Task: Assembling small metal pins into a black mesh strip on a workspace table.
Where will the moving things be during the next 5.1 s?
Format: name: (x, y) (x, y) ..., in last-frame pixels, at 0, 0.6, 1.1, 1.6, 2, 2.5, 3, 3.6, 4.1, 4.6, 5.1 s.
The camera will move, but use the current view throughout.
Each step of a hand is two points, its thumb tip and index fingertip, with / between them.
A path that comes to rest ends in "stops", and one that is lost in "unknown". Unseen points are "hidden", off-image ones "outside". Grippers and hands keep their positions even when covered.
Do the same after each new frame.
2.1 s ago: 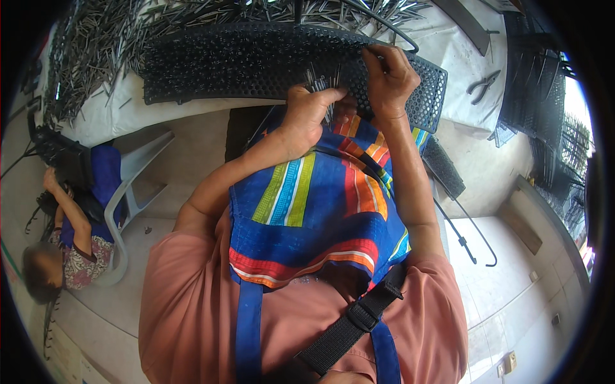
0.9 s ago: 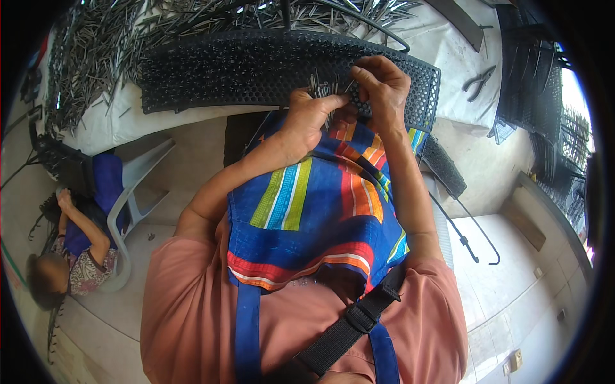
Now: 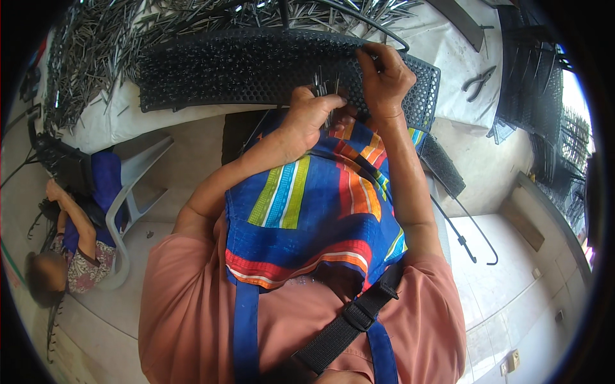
bundle of metal pins: (326, 92) (317, 82) (344, 82) (339, 102) (330, 97) (329, 96) (329, 95) stops
left hand: (345, 102)/(350, 101) (341, 89)/(346, 87) (364, 98)/(367, 88) (357, 115)/(358, 109) (345, 107)/(350, 101) (347, 101)/(352, 100) (346, 101)/(349, 98) (348, 103)/(352, 97) (344, 100)/(350, 94) (343, 99)/(346, 93) (342, 98)/(345, 92)
right hand: (360, 52)/(366, 49) (357, 71)/(360, 60) (382, 81)/(370, 68) (369, 98)/(366, 99) (389, 65)/(395, 64) (370, 55)/(370, 48) (375, 54)/(377, 48) (375, 63)/(376, 63) (361, 63)/(365, 53) (369, 68)/(371, 61) (368, 74)/(372, 73)

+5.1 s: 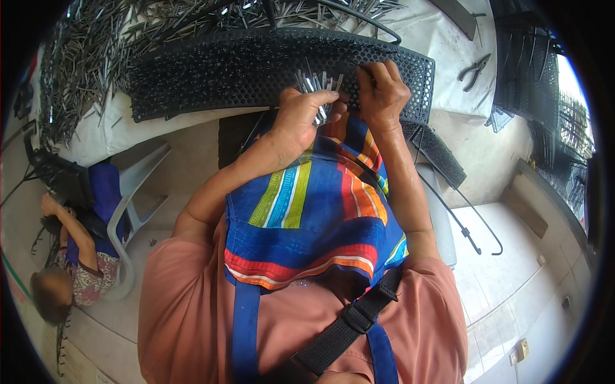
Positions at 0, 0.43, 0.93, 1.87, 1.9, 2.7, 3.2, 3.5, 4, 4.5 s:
bundle of metal pins: (318, 89) (317, 86) (318, 83) (309, 85) (309, 84) (282, 90) (284, 89) (287, 91) (288, 89) (293, 87)
left hand: (336, 95)/(338, 89) (337, 92)/(340, 86) (335, 90)/(340, 80) (329, 90)/(333, 83) (329, 91)/(332, 83) (299, 94)/(303, 84) (303, 93)/(307, 84) (304, 95)/(307, 87) (310, 94)/(312, 87) (308, 92)/(313, 84)
right hand: (361, 68)/(365, 67) (352, 53)/(354, 49) (370, 56)/(376, 54) (349, 69)/(349, 61) (346, 72)/(346, 65) (307, 53)/(309, 48) (328, 65)/(329, 67) (327, 47)/(331, 45) (321, 70)/(321, 64) (340, 48)/(343, 45)

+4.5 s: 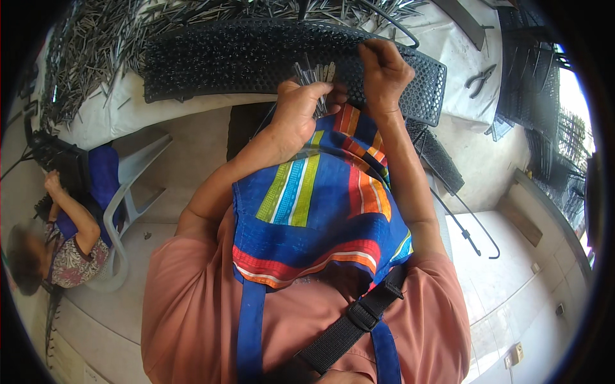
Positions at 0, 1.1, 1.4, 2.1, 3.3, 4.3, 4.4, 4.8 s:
bundle of metal pins: (315, 80) (319, 79) (322, 78) (323, 79) (331, 138) (315, 112) stops
left hand: (330, 86)/(335, 78) (335, 84)/(340, 76) (338, 84)/(342, 76) (340, 84)/(342, 76) (333, 149)/(340, 143) (328, 119)/(330, 114) stops
right hand: (363, 47)/(367, 45) (366, 48)/(372, 44) (366, 48)/(372, 44) (358, 59)/(362, 54) (383, 50)/(386, 47) (385, 52)/(387, 49) (384, 53)/(387, 50) (380, 55)/(383, 52)

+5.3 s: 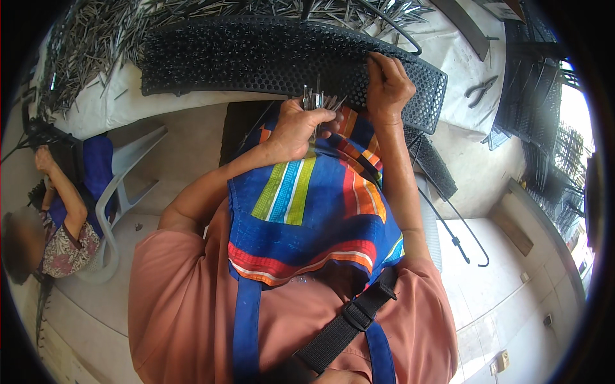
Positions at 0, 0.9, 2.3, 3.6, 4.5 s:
bundle of metal pins: (319, 105) (305, 90) (302, 81) (310, 83) (314, 83)
left hand: (333, 113)/(335, 109) (325, 95)/(329, 88) (321, 86)/(326, 78) (328, 86)/(334, 79) (333, 89)/(340, 83)
right hand: (370, 59)/(373, 56) (338, 78)/(340, 72) (349, 63)/(352, 58) (344, 68)/(344, 69) (349, 71)/(350, 65)

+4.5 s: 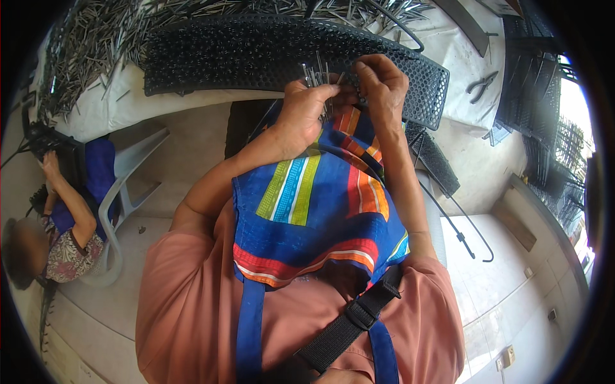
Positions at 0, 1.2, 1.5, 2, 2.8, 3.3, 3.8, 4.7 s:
bundle of metal pins: (319, 82) (310, 110) (309, 103) (321, 102) (329, 96) (330, 93) (331, 90) (329, 84)
left hand: (339, 87)/(345, 81) (321, 122)/(325, 117) (324, 109)/(330, 105) (336, 110)/(341, 106) (344, 105)/(351, 98) (344, 101)/(351, 95) (347, 96)/(353, 89) (348, 92)/(355, 83)
right hand: (353, 69)/(354, 63) (360, 60)/(362, 56) (351, 77)/(355, 70) (365, 75)/(364, 71) (383, 58)/(387, 58) (376, 60)/(379, 58) (366, 60)/(367, 54) (382, 67)/(381, 67)

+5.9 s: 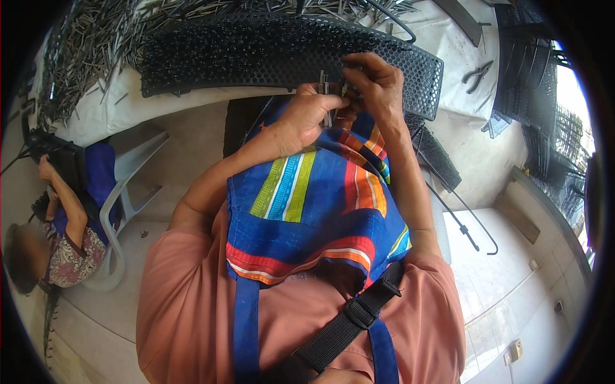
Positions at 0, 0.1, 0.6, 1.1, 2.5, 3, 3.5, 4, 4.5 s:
bundle of metal pins: (329, 94) (322, 97) (308, 101) (318, 126) (296, 92) (296, 88) (299, 85) (300, 87) (307, 86)
left hand: (349, 100)/(356, 95) (345, 105)/(353, 99) (325, 114)/(332, 106) (329, 140)/(335, 136) (311, 97)/(316, 89) (314, 91)/(320, 83) (316, 89)/(321, 81) (318, 87)/(324, 80) (325, 84)/(331, 78)
right hand: (351, 70)/(351, 61) (349, 69)/(348, 62) (327, 70)/(327, 70) (317, 105)/(313, 100) (321, 50)/(324, 46) (345, 47)/(347, 44) (330, 58)/(330, 49) (354, 50)/(359, 50) (333, 66)/(336, 62)

